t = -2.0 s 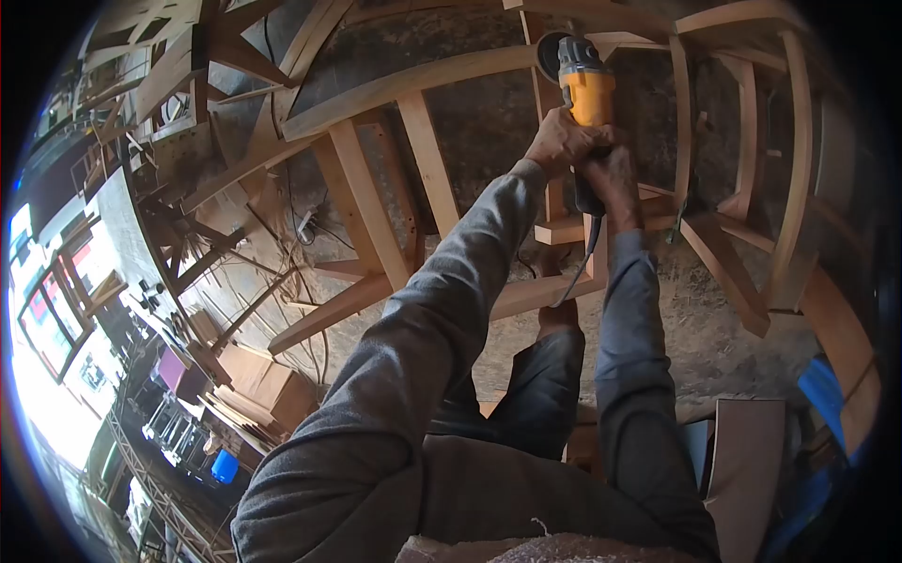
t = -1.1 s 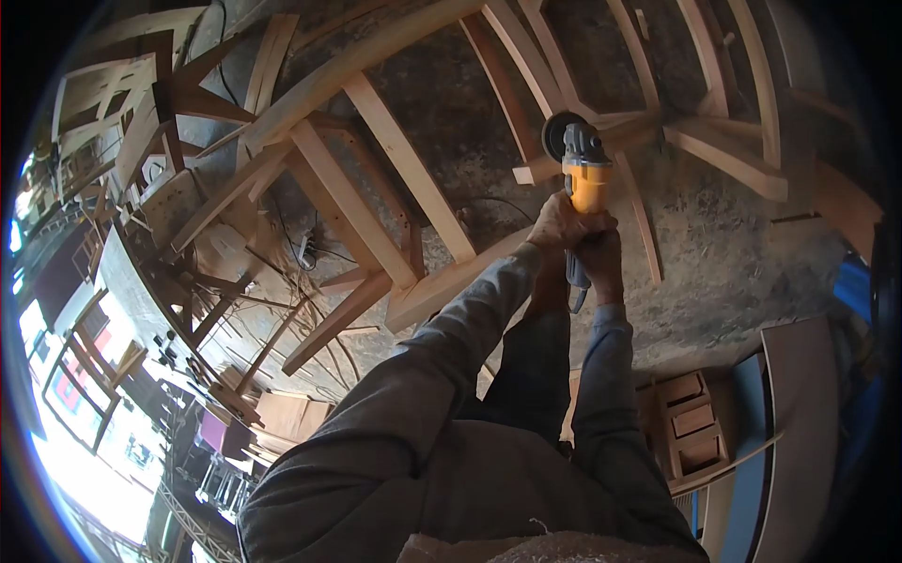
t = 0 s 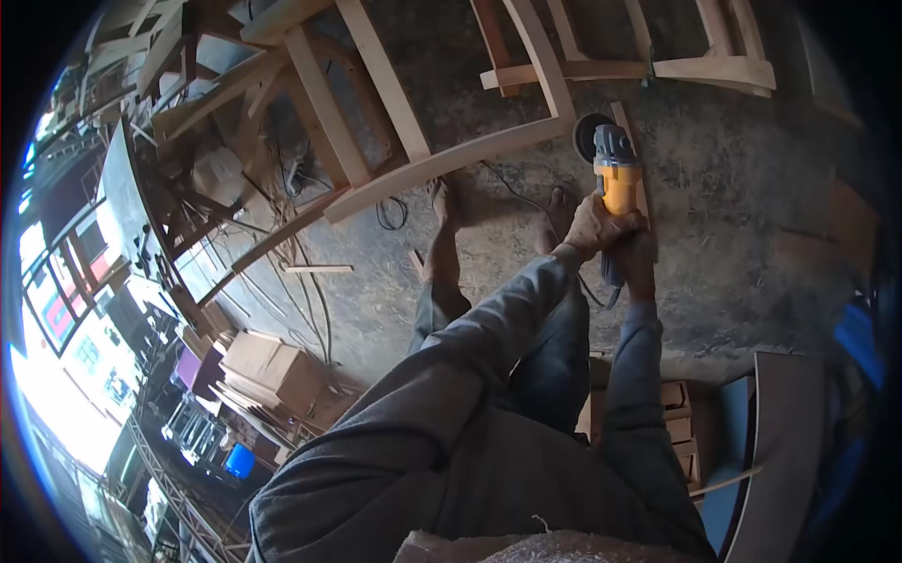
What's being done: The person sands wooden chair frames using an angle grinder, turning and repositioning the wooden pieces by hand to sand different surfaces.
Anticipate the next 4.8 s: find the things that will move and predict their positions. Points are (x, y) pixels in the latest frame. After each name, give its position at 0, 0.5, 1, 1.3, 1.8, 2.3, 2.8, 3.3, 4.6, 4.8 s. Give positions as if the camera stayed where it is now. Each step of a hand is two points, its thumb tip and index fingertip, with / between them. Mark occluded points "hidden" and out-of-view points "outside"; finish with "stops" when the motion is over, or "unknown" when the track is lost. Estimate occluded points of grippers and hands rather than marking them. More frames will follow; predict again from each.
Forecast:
yellow angle grinder: (619, 186) (557, 188) (424, 234) (376, 267) (392, 310) (356, 313) (342, 322) (263, 292) (286, 322) (303, 325)
wooden chair frame: (327, 104) (327, 104) (327, 104) (327, 104) (327, 104) (327, 104) (327, 104) (316, 114) (412, 110) (403, 98)
left hand: (636, 221)/(629, 208) (587, 217)/(570, 203) (434, 263)/(437, 251) (382, 292)/(387, 281) (396, 345)/(407, 323) (356, 355)/(368, 333) (324, 387)/(347, 344) (229, 265)/(223, 246) (385, 234)/(384, 193) (364, 247)/(359, 199)
right hand: (599, 229)/(609, 212) (552, 229)/(567, 218) (433, 270)/(454, 260) (400, 303)/(404, 283) (399, 358)/(408, 331) (374, 357)/(384, 336) (364, 360)/(381, 330) (265, 326)/(276, 316) (275, 339)/(287, 333) (290, 341)/(302, 334)

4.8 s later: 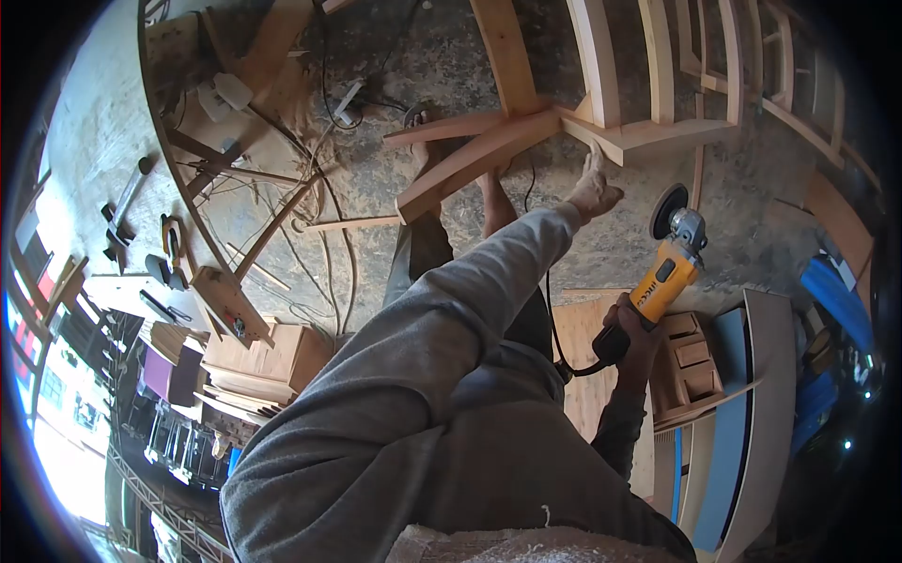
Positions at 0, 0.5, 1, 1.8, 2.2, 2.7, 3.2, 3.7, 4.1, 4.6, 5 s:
yellow angle grinder: (662, 284) (660, 276) (651, 269) (593, 148) (579, 72) outside outside outside outside outside outside
left hand: (621, 194)/(591, 139) (590, 276)/(589, 255) (566, 283)/(567, 286) (621, 196)/(601, 151) (625, 118)/(617, 100) (574, 13)/(568, 9) outside outside outside outside outside
right hand: (625, 308)/(629, 296) (623, 304)/(624, 291) (610, 300)/(617, 289) (556, 212)/(588, 184) (568, 164)/(586, 124) (524, 57)/(544, 32) (523, 8)/outside outside (516, 1)/outside outside outside

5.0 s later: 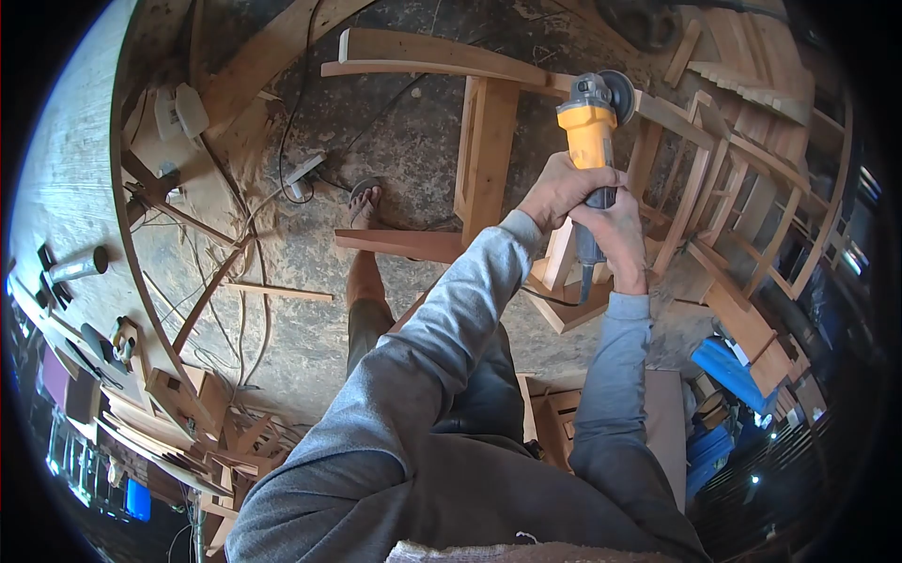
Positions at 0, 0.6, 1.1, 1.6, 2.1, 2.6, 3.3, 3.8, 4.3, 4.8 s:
yellow angle grinder: (589, 139) (603, 148) (563, 109) (556, 98) (552, 126) (559, 126) (566, 132) (616, 154) (639, 272) (643, 270)
left hand: (620, 179)/(612, 173) (638, 193)/(629, 189) (602, 140)/(592, 142) (591, 118)/(583, 122) (588, 150)/(580, 155) (594, 152)/(588, 155) (601, 157)/(593, 157) (658, 192)/(646, 188) (660, 307)/(663, 297) (669, 305)/(661, 290)
right hand: (569, 201)/(579, 188) (581, 216)/(592, 198) (561, 171)/(566, 167) (557, 157)/(568, 151) (554, 189)/(561, 184) (557, 190)/(565, 184) (566, 195)/(574, 184) (610, 229)/(617, 207) (619, 347)/(629, 308) (625, 337)/(631, 313)

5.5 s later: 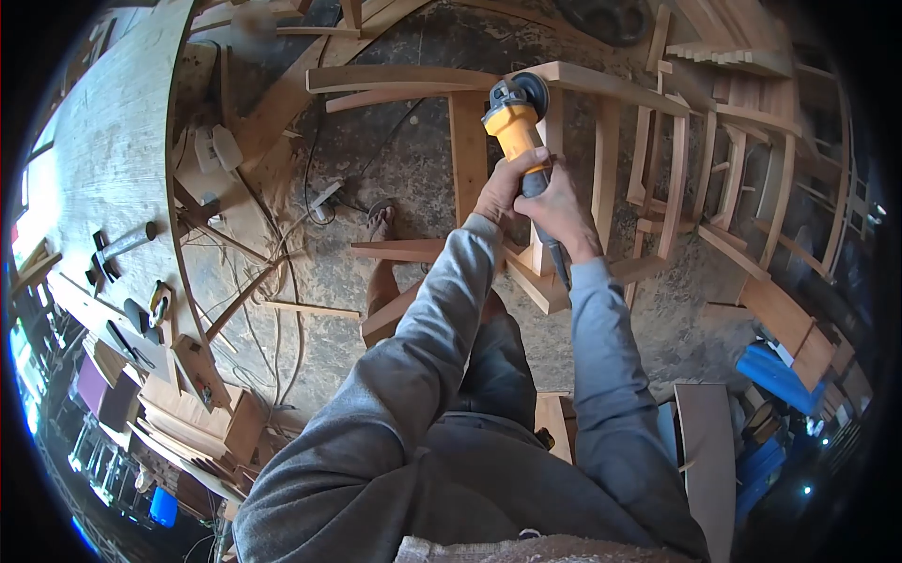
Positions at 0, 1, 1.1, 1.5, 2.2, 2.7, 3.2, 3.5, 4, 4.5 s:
yellow angle grinder: (514, 135) (511, 117) (515, 117) (537, 115) (617, 138) (614, 133) (610, 126) (642, 134) (655, 273) (566, 363)
left hand: (541, 152)/(548, 156) (531, 129)/(544, 136) (537, 131)/(548, 138) (564, 129)/(576, 138) (650, 180)/(637, 167) (640, 169)/(622, 152) (639, 164)/(618, 143) (658, 167)/(645, 155) (661, 308)/(651, 292) (561, 409)/(546, 374)
right hand: (521, 201)/(545, 164) (512, 176)/(543, 148) (516, 178)/(547, 151) (539, 183)/(571, 152) (600, 196)/(603, 179) (608, 182)/(605, 174) (603, 174)/(602, 169) (626, 176)/(629, 164) (631, 310)/(628, 307) (511, 395)/(519, 389)

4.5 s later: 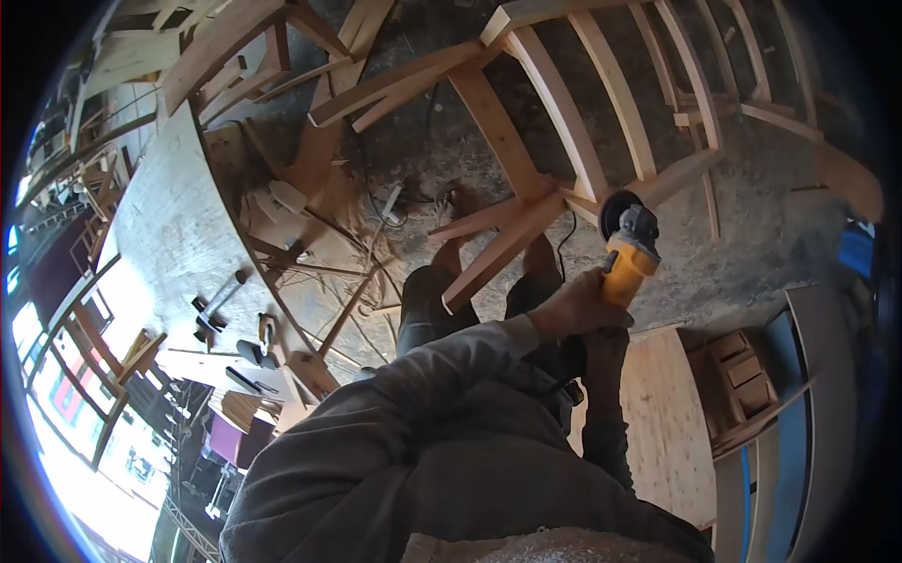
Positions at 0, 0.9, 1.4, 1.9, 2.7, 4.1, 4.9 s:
yellow angle grinder: (626, 273) (549, 82) (542, 88) (605, 175) (546, 79) (542, 90) (556, 138)
left hand: (630, 322)/(612, 291) (567, 103)/(557, 101) (563, 119)/(555, 112) (622, 208)/(609, 187) (555, 117)/(553, 107) (553, 125)/(550, 120) (564, 166)/(559, 159)
right hand: (579, 318)/(589, 312) (526, 119)/(528, 120) (526, 134)/(529, 137) (576, 221)/(578, 216) (509, 112)/(517, 111) (507, 125)/(518, 122) (518, 164)/(526, 163)

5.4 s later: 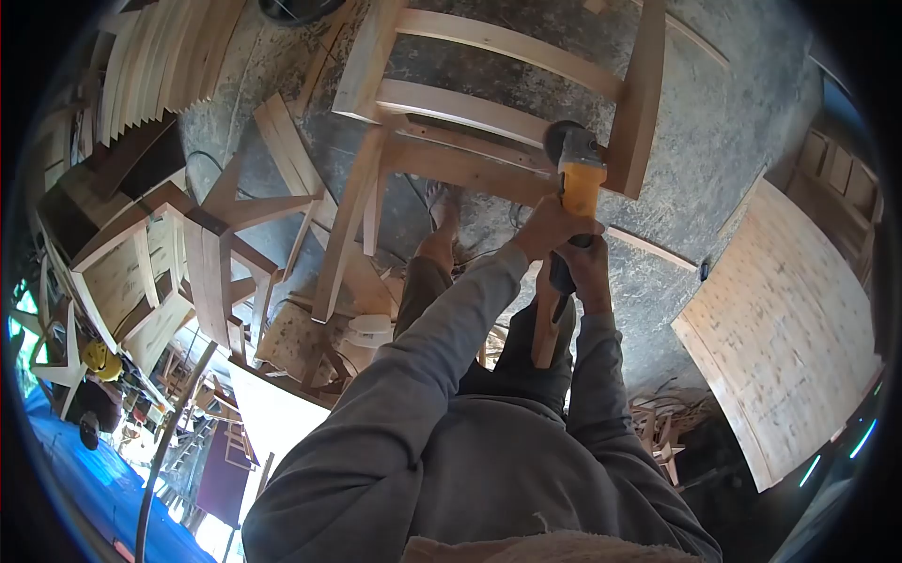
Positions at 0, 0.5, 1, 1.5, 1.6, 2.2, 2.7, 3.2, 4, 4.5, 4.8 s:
yellow angle grinder: (579, 190) (586, 200) (547, 191) (593, 194) (591, 203) (588, 205) (507, 175) (420, 137) (451, 136) (547, 167) (592, 179)
left hand: (595, 230)/(586, 219) (594, 240)/(583, 227) (561, 230)/(550, 216) (609, 233)/(594, 219) (605, 240)/(589, 217) (603, 246)/(588, 221) (530, 213)/(521, 201) (450, 159)/(451, 155) (480, 155)/(477, 152) (572, 198)/(563, 190) (606, 215)/(592, 204)
right hand: (553, 240)/(557, 236) (555, 247)/(561, 242) (515, 245)/(525, 234) (564, 240)/(571, 236) (563, 250)/(569, 244) (560, 251)/(566, 247) (484, 231)/(494, 226) (413, 195)/(425, 180) (442, 194)/(457, 177) (528, 223)/(537, 218) (565, 227)/(570, 223)

